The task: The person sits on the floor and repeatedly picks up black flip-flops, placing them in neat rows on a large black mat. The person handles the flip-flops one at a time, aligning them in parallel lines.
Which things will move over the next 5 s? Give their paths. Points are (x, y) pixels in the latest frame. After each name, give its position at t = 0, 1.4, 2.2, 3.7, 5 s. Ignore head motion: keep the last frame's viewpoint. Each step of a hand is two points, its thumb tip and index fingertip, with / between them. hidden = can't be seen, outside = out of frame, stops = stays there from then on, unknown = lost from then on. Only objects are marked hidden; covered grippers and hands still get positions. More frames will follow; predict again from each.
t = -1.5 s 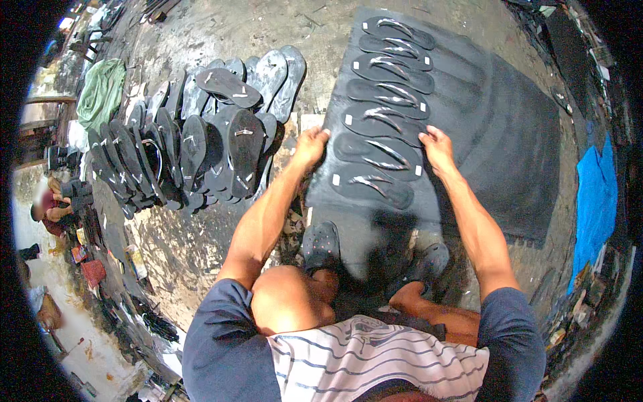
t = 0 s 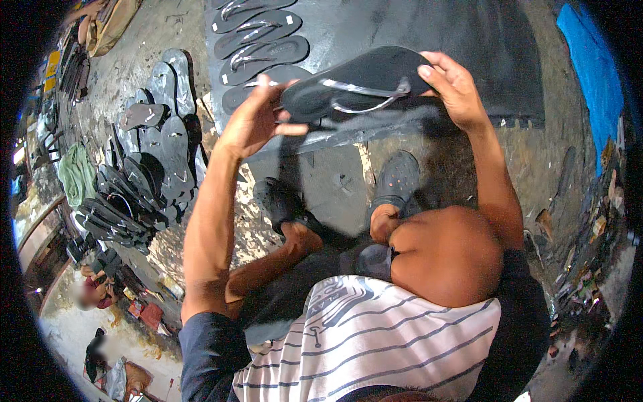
black flip-flop: (357, 88) (376, 105) (377, 95) stops
black flip-flop: hidden hidden (299, 103) (376, 68) (368, 71)
black flip-flop: (144, 116) (144, 116) (144, 116) (144, 116) (231, 58)
left hand: (283, 74)/(309, 84) (341, 99)/(336, 74) (292, 103)/(284, 84) (349, 80)/(356, 45) (230, 92)/(220, 77)
right hand: (421, 73)/(412, 60) (418, 103)/(409, 84) (305, 75)/(298, 70) (402, 50)/(410, 31) (343, 26)/(341, 10)

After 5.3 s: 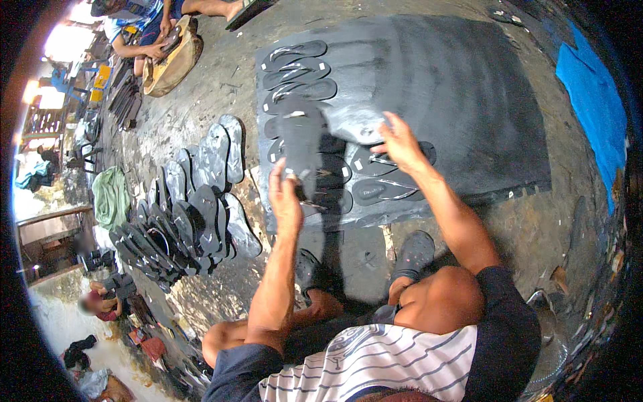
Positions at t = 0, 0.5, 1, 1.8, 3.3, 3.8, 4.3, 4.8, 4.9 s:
black flip-flop: (354, 125) (367, 160) (389, 132) (385, 129) (391, 127) stops
black flip-flop: (300, 146) (375, 265) (375, 265) (375, 265) (363, 177) (362, 171) (382, 139) (380, 92) (385, 92)
left hand: (285, 181)/(280, 164) (335, 190)/(331, 162) (349, 125)/(345, 123) (344, 135)/(335, 139) (361, 150)/(354, 133) (359, 146)/(348, 130) (360, 173)/(368, 180) (328, 104)/(325, 103) (330, 102)/(326, 100)
right hand: (372, 127)/(375, 117) (382, 128)/(380, 129) (430, 118)/(428, 100) (413, 129)/(412, 112) (377, 146)/(365, 143) (375, 150)/(367, 138) (406, 107)/(400, 98) (413, 100)/(409, 85) (421, 90)/(419, 77)

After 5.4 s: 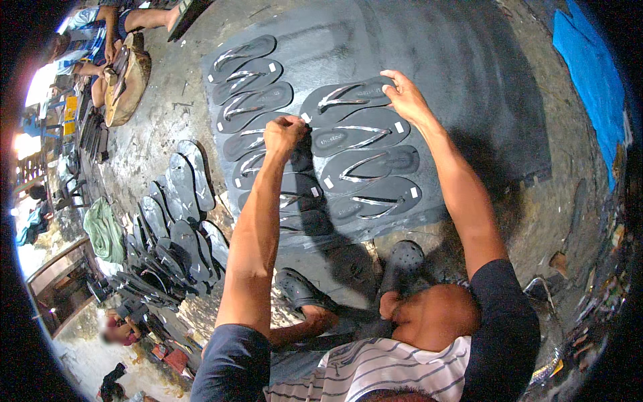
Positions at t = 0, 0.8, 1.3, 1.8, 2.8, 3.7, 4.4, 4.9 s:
black flip-flop: hidden (177, 184) (281, 148) (319, 205) (349, 151) (327, 72) (325, 74) (330, 71)
left hand: (297, 123)/(293, 127) (197, 197)/(169, 196) (291, 203)/(249, 167) (300, 156)/(306, 141) (311, 164)/(325, 168) (285, 86)/(280, 88) (283, 100)/(275, 92) (168, 204)/(161, 198)
right hand: (377, 89)/(376, 74) (415, 115)/(414, 97) (333, 125)/(330, 106) (324, 167)/(317, 155) (399, 113)/(393, 77) (369, 62)/(371, 49) (378, 65)/(375, 54) (347, 78)/(333, 55)

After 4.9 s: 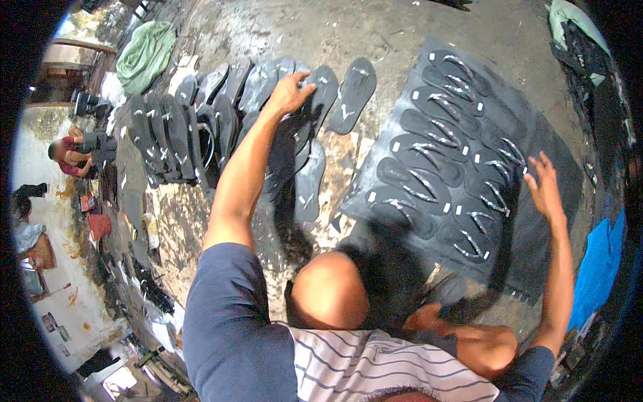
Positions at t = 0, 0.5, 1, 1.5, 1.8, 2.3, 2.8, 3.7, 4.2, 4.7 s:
black flip-flop: hidden (255, 147) (276, 149) (454, 150) (488, 172) (502, 167) (493, 145) (504, 131) (508, 123) (508, 123)
black flip-flop: (353, 95) (353, 95) (353, 95) (353, 95) (353, 95) (353, 95) (353, 95) (353, 95) (347, 78) (502, 157)
left hand: (308, 88)/(301, 75) (255, 148)/(247, 137) (265, 179)/(267, 174) (440, 195)/(423, 148) (509, 156)/(493, 121) (517, 143)/(507, 129) (483, 104)/(469, 102) (481, 115)/(484, 105) (356, 91)/(333, 78) (477, 133)/(467, 140)
right hand: (529, 176)/(533, 158) (466, 149)/(462, 126) (470, 172)/(467, 154) (487, 142)/(478, 128) (509, 159)/(510, 145) (526, 151)/(523, 140) (512, 181)/(524, 161) (522, 146)/(529, 141) (534, 165)/(535, 160) (525, 166)/(528, 149)

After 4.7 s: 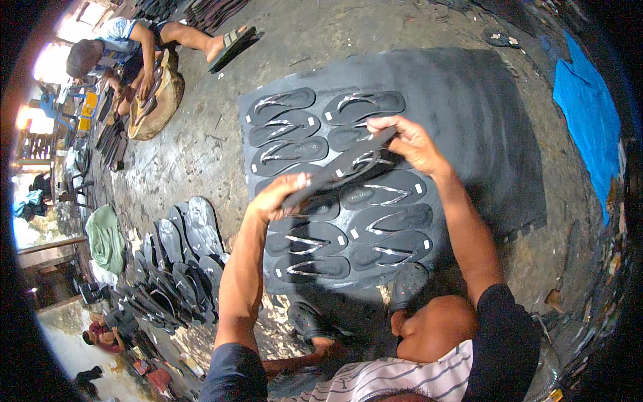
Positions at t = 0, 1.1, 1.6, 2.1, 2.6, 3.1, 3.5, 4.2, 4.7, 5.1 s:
black flip-flop: (340, 168) (350, 84) (354, 81) (336, 87) stops
black flip-flop: (244, 291) (244, 291) (244, 291) (244, 291) (244, 291) (241, 281) (288, 249) (380, 242) (339, 226) (376, 228)
left hand: (298, 173)/(309, 176) (309, 95)/(309, 97) (324, 101)/(324, 89) (256, 256)/(249, 242) (271, 265)/(260, 252) (242, 313)/(235, 312) (278, 298)/(274, 283) (376, 198)/(368, 197) (310, 189)/(308, 179) (351, 200)/(336, 178)
right hand: (383, 143)/(376, 120) (388, 83)/(388, 73) (386, 86)/(387, 79) (427, 185)/(428, 173) (426, 183)/(425, 169) (414, 187)/(415, 170) (394, 229)/(382, 216) (427, 240)/(437, 204) (497, 232)/(509, 216) (520, 243)/(539, 231)

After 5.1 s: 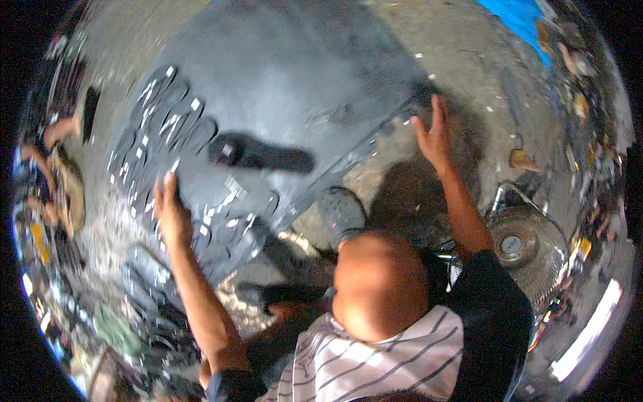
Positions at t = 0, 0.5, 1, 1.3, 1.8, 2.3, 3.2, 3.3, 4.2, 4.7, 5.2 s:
black flip-flop: (223, 189) (302, 151) (314, 153) (314, 157) (311, 151) stops
black flip-flop: hidden hidden hidden hidden hidden (149, 267) (227, 208) (223, 213) (279, 125) (288, 128) (291, 130)
left hand: (180, 183)/(168, 172) (251, 175)/(254, 169) (280, 184)/(273, 184) (281, 182)/(272, 183) (306, 178)/(295, 142) (172, 276)/(160, 285) (209, 188)/(209, 180) (196, 193)/(204, 182) (237, 154)/(241, 148) (254, 157)/(245, 156) (256, 157)/(250, 158)
right hand: (413, 119)/(433, 96) (337, 131)/(331, 122) (346, 134)/(345, 111) (350, 136)/(351, 115) (324, 97)/(328, 79) (347, 97)/(353, 79) (216, 183)/(215, 174) (231, 176)/(225, 180) (324, 91)/(322, 78) (326, 105)/(323, 94) (331, 110)/(331, 92)

